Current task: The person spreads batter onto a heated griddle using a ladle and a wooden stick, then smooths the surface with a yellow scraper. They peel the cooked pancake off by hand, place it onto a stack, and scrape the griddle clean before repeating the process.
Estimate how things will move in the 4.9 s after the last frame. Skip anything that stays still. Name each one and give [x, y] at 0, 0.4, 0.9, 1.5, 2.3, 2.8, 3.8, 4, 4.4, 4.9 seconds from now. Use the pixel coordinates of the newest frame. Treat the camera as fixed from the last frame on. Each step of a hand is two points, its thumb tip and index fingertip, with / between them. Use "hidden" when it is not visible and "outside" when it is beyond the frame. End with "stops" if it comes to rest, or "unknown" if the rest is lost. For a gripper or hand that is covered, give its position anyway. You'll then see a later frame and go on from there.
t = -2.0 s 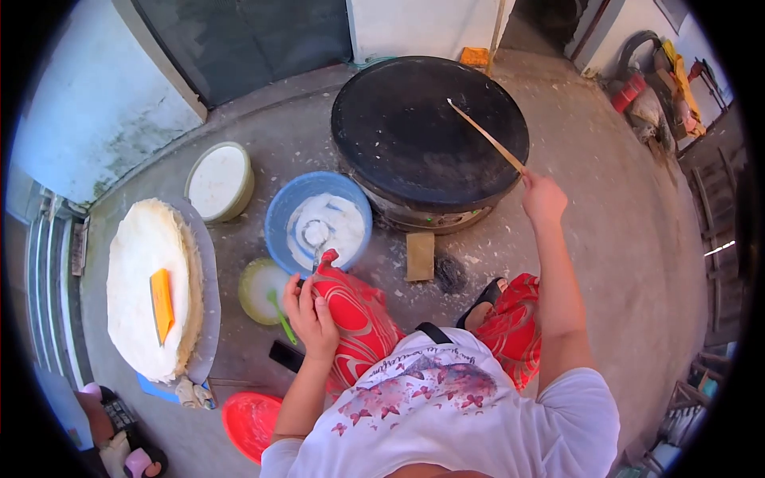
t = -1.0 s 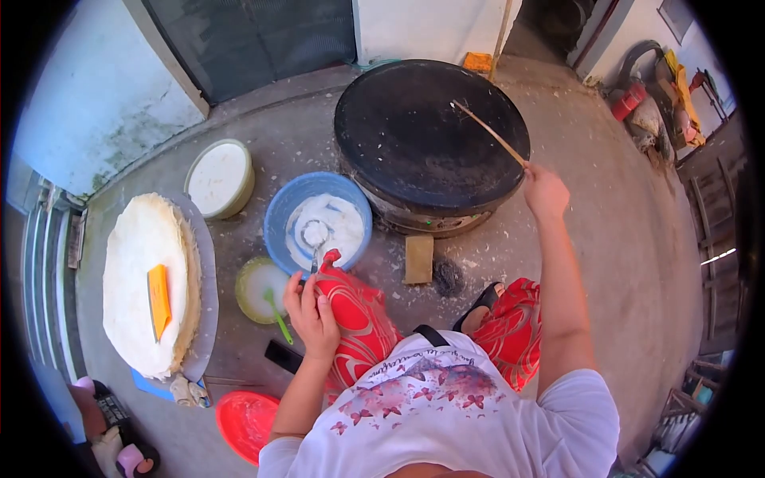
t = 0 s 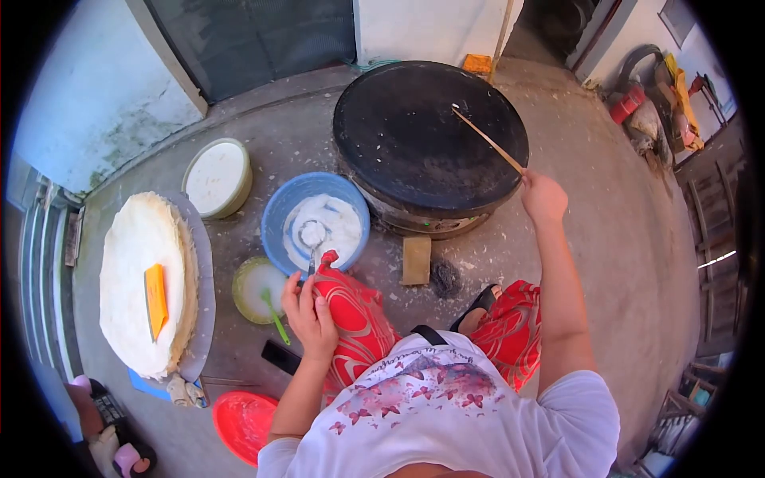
long flat wooden stick: [490, 142] [488, 143] [478, 169] [455, 168] [413, 231] [398, 217] [275, 267] [268, 269] [275, 275] [330, 250]
green spatula: [276, 315] [276, 315] [276, 315] [276, 315] [276, 315] [276, 315] [268, 306] [266, 304] stops
left hand: [320, 299]/[311, 279] [319, 297]/[313, 279] [319, 294]/[312, 275] [303, 214]/[314, 211] [323, 194]/[332, 193] [307, 224]/[310, 227] [289, 327]/[274, 316] [277, 327]/[276, 326] [275, 323]/[277, 325] [272, 324]/[269, 323]
right hand: [527, 178]/[526, 172] [524, 183]/[523, 177] [533, 228]/[524, 226] [504, 222]/[502, 212] [482, 274]/[475, 265] [476, 273]/[468, 265] [307, 255]/[304, 251] [295, 261]/[294, 258] [307, 264]/[302, 256] [391, 258]/[389, 253]

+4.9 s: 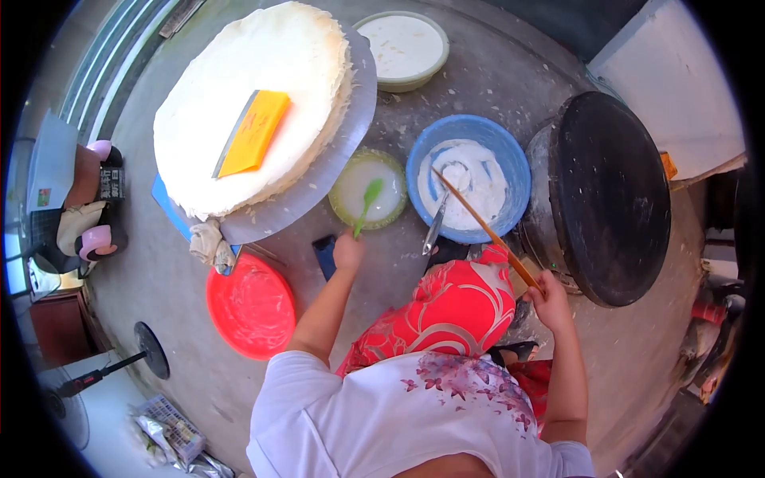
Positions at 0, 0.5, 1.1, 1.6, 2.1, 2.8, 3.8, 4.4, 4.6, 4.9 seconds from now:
long flat wooden stick: [485, 227] [510, 259] [517, 257] [517, 258] [521, 258] stops
green spatula: [365, 209] [425, 190] [514, 169] [482, 133] [442, 176] [438, 185] [438, 194] [442, 204] [444, 202] [442, 211]
left hand: [359, 236]/[355, 230] [401, 213]/[395, 209] [495, 157]/[492, 155] [466, 127]/[460, 123] [415, 180]/[411, 180] [418, 195]/[410, 194] [420, 203]/[413, 199] [425, 209]/[419, 207] [424, 207]/[416, 206] [419, 215]/[413, 217]
right hand: [530, 287]/[532, 281] [539, 324]/[539, 319] [541, 323]/[541, 306] stops

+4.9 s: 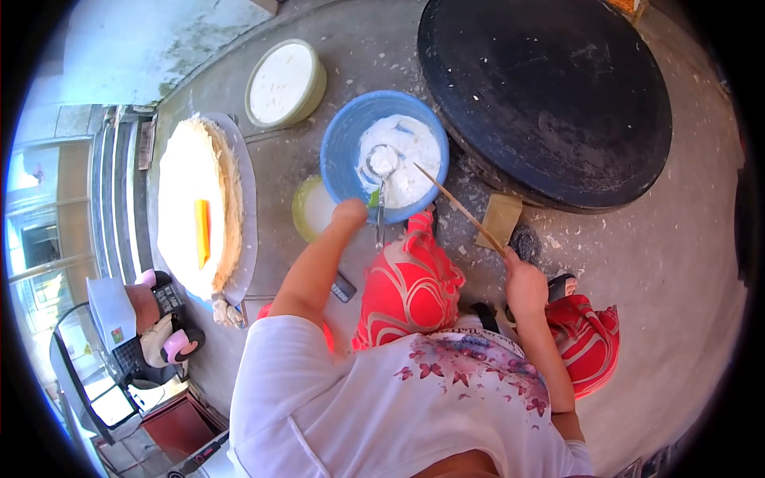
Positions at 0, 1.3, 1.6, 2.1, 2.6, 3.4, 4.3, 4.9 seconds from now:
long flat wooden stick: [461, 207] [452, 211] [454, 181] [463, 163] [456, 166] [449, 175] [454, 200] [458, 206]
green spatula: [372, 201] [401, 153] [405, 135] [430, 142] [408, 187] [335, 206] [317, 234] [326, 229]
left hand: [357, 215]/[355, 218] [383, 158]/[382, 158] [390, 152]/[388, 154] [433, 167]/[435, 173] [400, 210]/[399, 210] [335, 217]/[351, 222] [323, 242]/[334, 241] [360, 213]/[375, 222]
right hand: [511, 268]/[509, 255] [511, 270]/[508, 256] [515, 258]/[514, 244] [522, 256]/[519, 239] [517, 256]/[516, 241] [510, 256]/[510, 242] stops

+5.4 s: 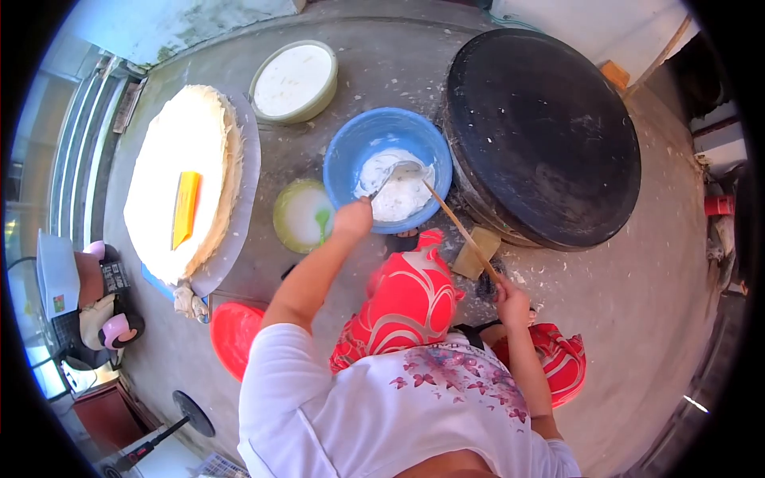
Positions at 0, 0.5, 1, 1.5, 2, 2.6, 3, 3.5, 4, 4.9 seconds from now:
long flat wooden stick: [463, 231] [466, 232] [466, 232] [468, 231] [469, 230] [470, 231] [470, 232] [471, 231] [456, 238] [537, 149]
metal ladle: [388, 180] [396, 198] [372, 200] [386, 183] [396, 209] [372, 212] [376, 200] [370, 214] [359, 189] [472, 87]
left hand: [362, 209]/[361, 207] [371, 224]/[368, 225] [367, 222]/[360, 226] [373, 212]/[369, 217] [380, 237]/[372, 243] [344, 244]/[356, 254] [352, 239]/[366, 247] [356, 239]/[367, 246] [328, 244]/[346, 252] [467, 119]/[474, 122]
right hand: [501, 285]/[501, 275] [499, 287]/[499, 278] [501, 286]/[501, 278] [500, 287]/[499, 278] [503, 288]/[503, 278] [504, 286]/[505, 278] [504, 287]/[504, 279] [503, 288]/[504, 280] [495, 294]/[498, 287] [557, 237]/[558, 224]

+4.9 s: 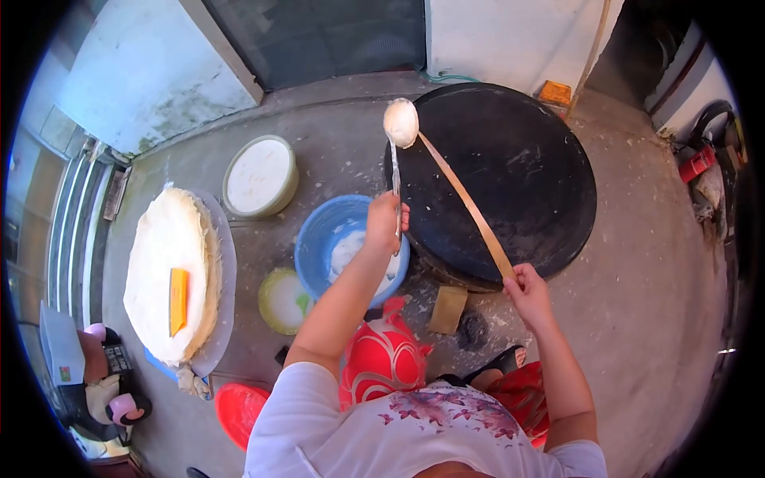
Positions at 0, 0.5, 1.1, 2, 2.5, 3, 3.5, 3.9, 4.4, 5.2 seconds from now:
long flat wooden stick: [470, 204] [449, 186] [461, 187] [433, 171] [470, 136] [442, 153] [492, 116] [517, 136] [483, 143] [534, 145]
metal ladle: [396, 167] [397, 170] [405, 129] [341, 233] [345, 256] stops
left hand: [396, 197]/[403, 198] [406, 213]/[409, 206] [400, 160]/[407, 160] [331, 268]/[344, 258] [336, 288]/[345, 277] stops
right hand: [506, 280]/[506, 267] [489, 242]/[486, 215] [514, 249]/[508, 225] [472, 215]/[468, 194] [495, 178]/[495, 158] [479, 198]/[476, 178] [511, 164]/[514, 146] [525, 182]/[531, 162] [497, 197]/[501, 173] [531, 193]/[545, 170]

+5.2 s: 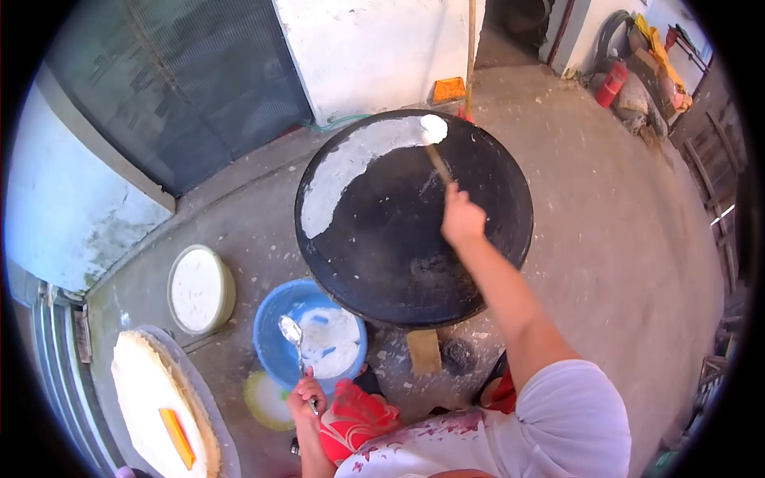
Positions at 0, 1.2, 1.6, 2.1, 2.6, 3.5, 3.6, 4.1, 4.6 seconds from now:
long flat wooden stick: [439, 164] [496, 155] [455, 171] [441, 182] [459, 174] [393, 224] [412, 206] [380, 254] [392, 301]
metal ladle: [298, 350] [280, 361] [285, 359] [283, 365] [281, 366] [283, 371] [280, 371] [278, 376] [276, 383]
left hand: [302, 379]/[307, 370] [287, 399]/[293, 386] [293, 392]/[300, 381] [290, 398]/[298, 386] [288, 401]/[297, 389] [289, 402]/[300, 392] [288, 401]/[300, 392] [285, 404]/[298, 395] [284, 409]/[295, 400]
right hand: [454, 214]/[459, 184] [515, 186]/[508, 178] [479, 192]/[470, 187] [475, 208]/[471, 202] [479, 216]/[475, 207] [439, 245]/[430, 237] [443, 242]/[436, 233] [431, 274]/[423, 264] [441, 331]/[435, 318]

